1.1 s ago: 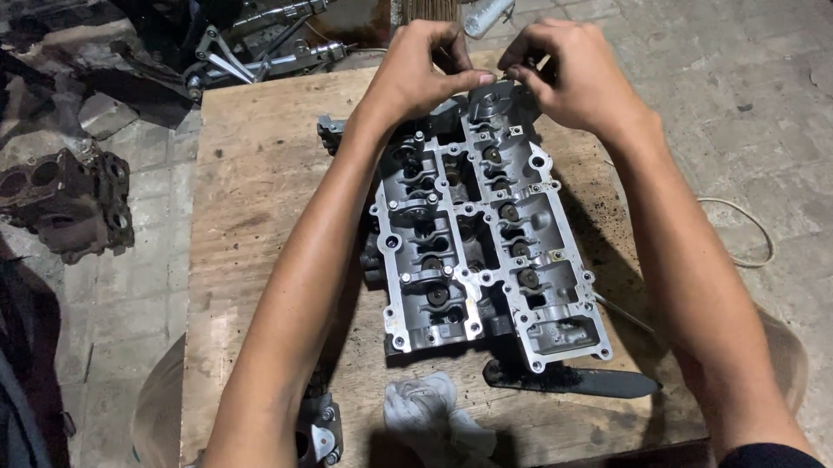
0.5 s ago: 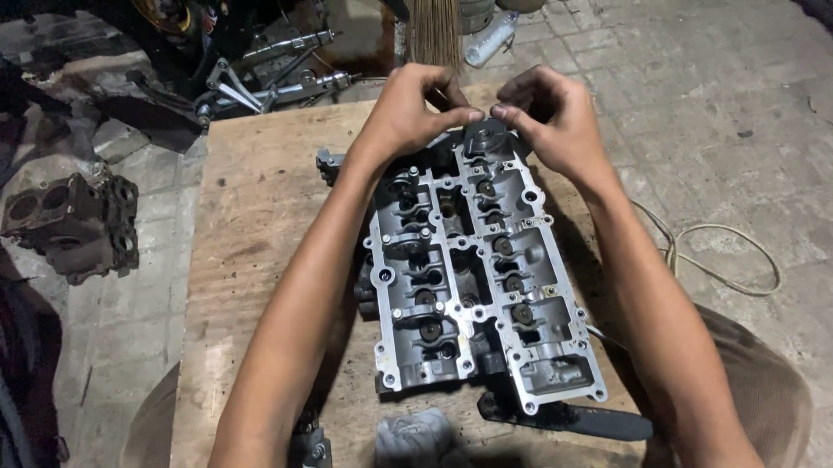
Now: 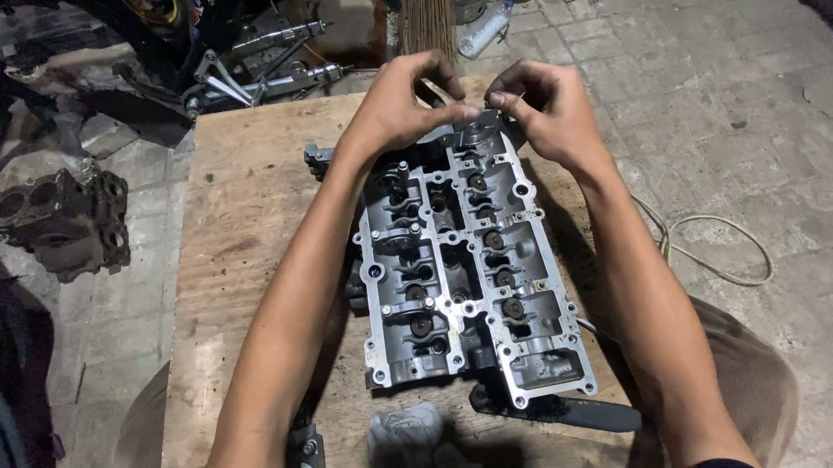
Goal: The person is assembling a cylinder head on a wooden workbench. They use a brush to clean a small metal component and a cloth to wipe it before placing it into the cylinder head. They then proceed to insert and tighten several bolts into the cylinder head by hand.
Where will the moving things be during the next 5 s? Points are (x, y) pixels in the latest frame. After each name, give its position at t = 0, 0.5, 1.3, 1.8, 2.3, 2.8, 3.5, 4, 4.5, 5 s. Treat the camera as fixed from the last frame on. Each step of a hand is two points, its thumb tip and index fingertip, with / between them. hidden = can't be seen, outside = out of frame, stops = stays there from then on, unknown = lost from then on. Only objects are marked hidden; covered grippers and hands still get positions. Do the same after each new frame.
left hand: (481, 115)/(458, 92) (469, 108)/(463, 105) (478, 121)/(458, 90) (472, 134)/(463, 109) (472, 118)/(469, 106) (485, 131)/(467, 101) (478, 133)/(458, 118) stops

